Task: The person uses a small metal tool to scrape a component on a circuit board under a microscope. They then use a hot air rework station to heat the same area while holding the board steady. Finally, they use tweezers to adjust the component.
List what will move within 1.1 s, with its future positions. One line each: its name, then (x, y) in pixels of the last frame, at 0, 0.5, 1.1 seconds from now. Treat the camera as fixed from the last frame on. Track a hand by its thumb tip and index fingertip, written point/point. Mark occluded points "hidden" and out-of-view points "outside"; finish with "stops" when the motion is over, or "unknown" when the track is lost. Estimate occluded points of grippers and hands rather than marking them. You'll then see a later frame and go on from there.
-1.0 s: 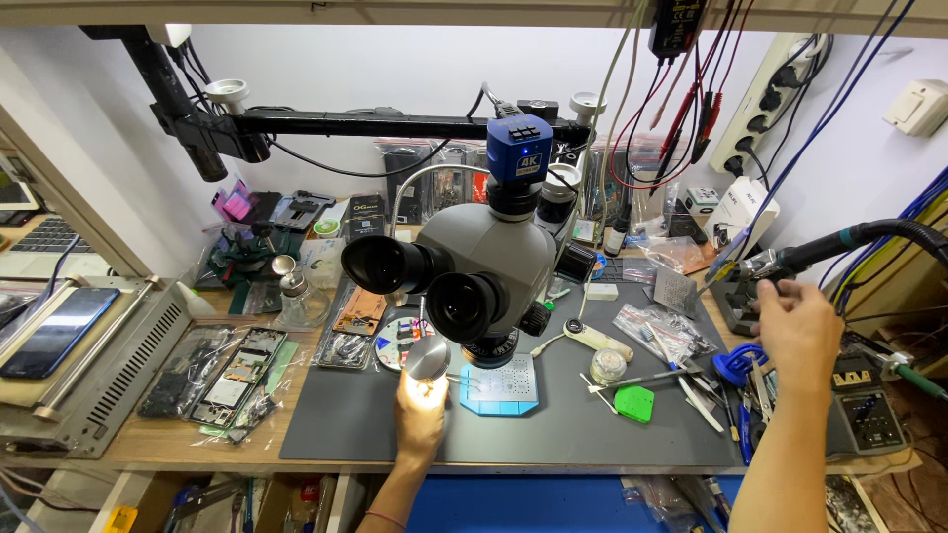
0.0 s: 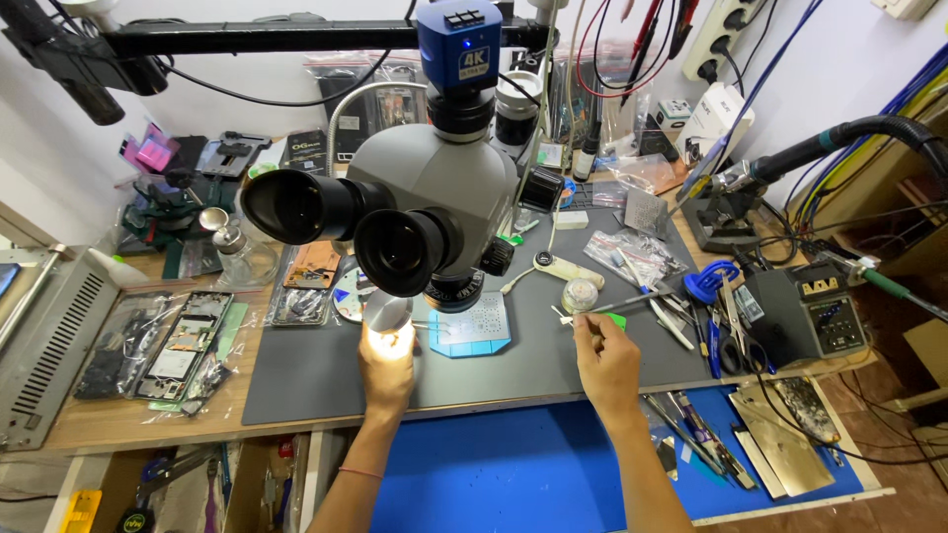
slim metal scraping tool with brush end: (619, 303) (615, 304) (564, 334)
right hand: (579, 322)/(578, 324) (621, 307)/(618, 298) (539, 334)/(539, 327)

